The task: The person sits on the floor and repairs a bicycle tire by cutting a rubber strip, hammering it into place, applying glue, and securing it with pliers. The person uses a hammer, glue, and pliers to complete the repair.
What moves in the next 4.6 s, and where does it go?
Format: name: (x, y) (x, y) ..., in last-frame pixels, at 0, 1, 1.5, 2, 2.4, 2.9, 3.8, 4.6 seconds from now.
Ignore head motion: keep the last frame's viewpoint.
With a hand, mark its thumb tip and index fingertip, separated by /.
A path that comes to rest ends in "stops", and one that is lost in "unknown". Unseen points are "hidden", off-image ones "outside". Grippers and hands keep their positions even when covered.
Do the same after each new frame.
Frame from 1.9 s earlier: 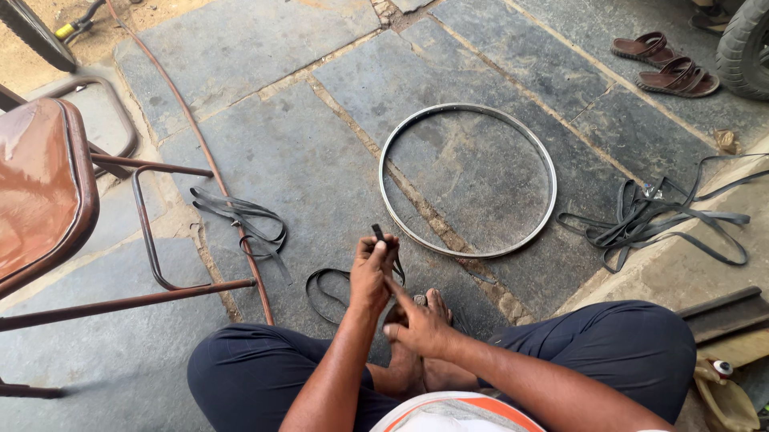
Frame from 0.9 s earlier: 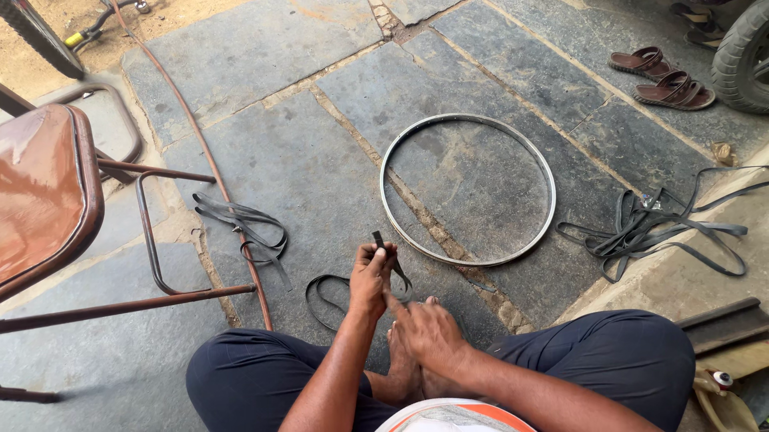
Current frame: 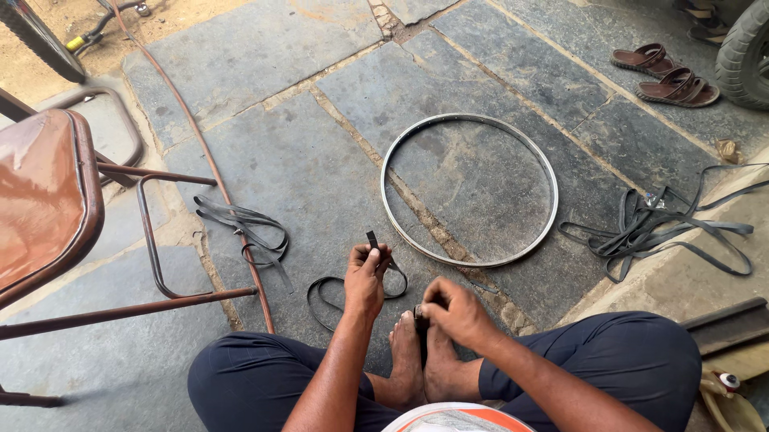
left hand: (375, 249)/(371, 246) (382, 261)/(383, 261) (392, 262)/(391, 261) (392, 260)/(390, 258) (388, 259)/(386, 256) (382, 257)/(383, 255) (386, 259)/(385, 257) (356, 251)/(355, 249)
right hand: (423, 307)/(426, 302) (442, 304)/(448, 301) (410, 329)/(399, 297) (399, 331)/(400, 290) (392, 340)/(391, 291) (395, 347)/(388, 303) (398, 332)/(388, 291) (432, 329)/(427, 328)

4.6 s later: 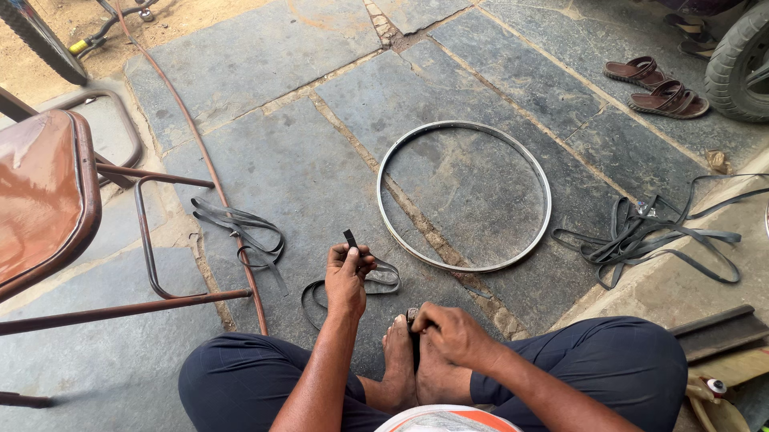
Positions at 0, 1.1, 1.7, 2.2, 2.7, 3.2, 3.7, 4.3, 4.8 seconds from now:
black rubber strip: (320, 283) (317, 284) (325, 281) (307, 276) (318, 283) (319, 282) (338, 271) (356, 248) (365, 214)
left hand: (353, 250)/(351, 248) (353, 255)/(352, 253) (297, 244)/(296, 243) (352, 255)/(353, 255) (401, 283)/(400, 282) (403, 284)/(399, 280) (417, 276)/(416, 273) (437, 270)/(434, 267) (437, 259)/(434, 251)
right hand: (426, 328)/(421, 327) (444, 314)/(454, 311) (453, 311)/(447, 316) (442, 305)/(453, 302) (442, 294)/(443, 286) (441, 297)/(441, 288) (443, 282)/(437, 274) (446, 274)/(442, 265) (447, 264)/(447, 255)

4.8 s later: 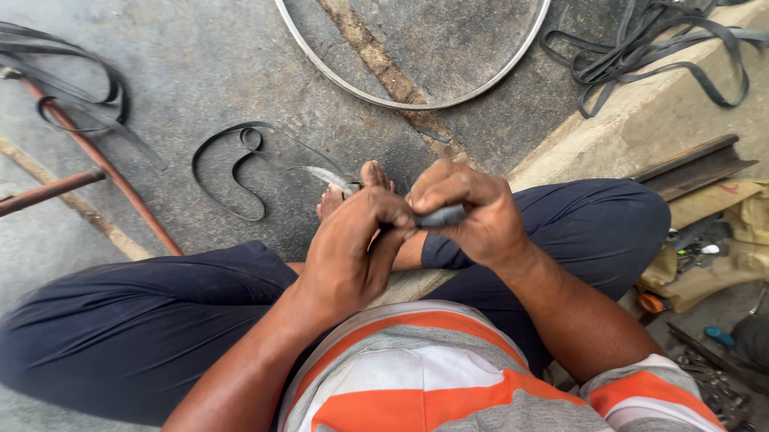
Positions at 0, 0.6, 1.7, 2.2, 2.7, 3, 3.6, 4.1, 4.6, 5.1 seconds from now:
black rubber strip: (258, 150) (250, 143) (294, 167) (294, 168) (294, 168) (295, 169) (327, 156) (365, 170) (372, 164) (339, 153)
brass-handled scissors: hidden hidden hidden hidden hidden hidden hidden (599, 397) (603, 380) (541, 332)
left hand: (409, 226)/(403, 220) (381, 226)/(371, 213) (373, 204)/(386, 193) (371, 206)/(385, 196) (376, 207)/(387, 197) (383, 203)/(388, 195) (368, 190)/(361, 197) (390, 196)/(382, 189) (400, 193)/(391, 183) (387, 201)/(379, 177)
right hand: (424, 231)/(425, 210) (400, 232)/(400, 212) (396, 200)/(403, 193) (393, 198)/(401, 192) (394, 197)/(402, 192) (384, 194)/(405, 188) (436, 180)/(447, 145) (688, 310)/(697, 306) (581, 352)/(606, 355) (590, 251)/(600, 253)

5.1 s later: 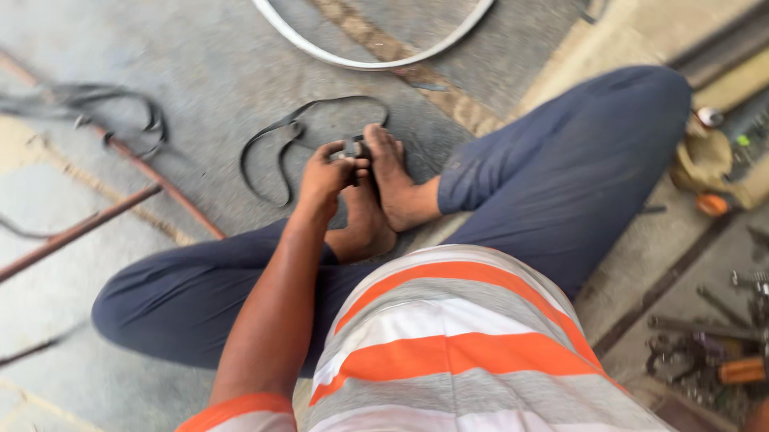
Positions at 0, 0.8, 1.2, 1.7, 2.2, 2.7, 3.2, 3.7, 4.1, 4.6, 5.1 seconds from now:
black rubber strip: (294, 127) (270, 134) stops
brass-handled scissors: (526, 249) (313, 154) (311, 153) (319, 147) (322, 154) (313, 146) (314, 148) (319, 150) (324, 137) (316, 147) (323, 156)
right hand: (572, 158)/(585, 157) (356, 169)/(366, 155) (359, 168)/(369, 158) (362, 165)/(372, 154) (364, 165)/(371, 153) (362, 163)/(369, 152) (371, 159)/(371, 151) (378, 159)/(380, 154) (368, 153)/(376, 146) (371, 159)/(372, 153) (383, 165)/(385, 160)

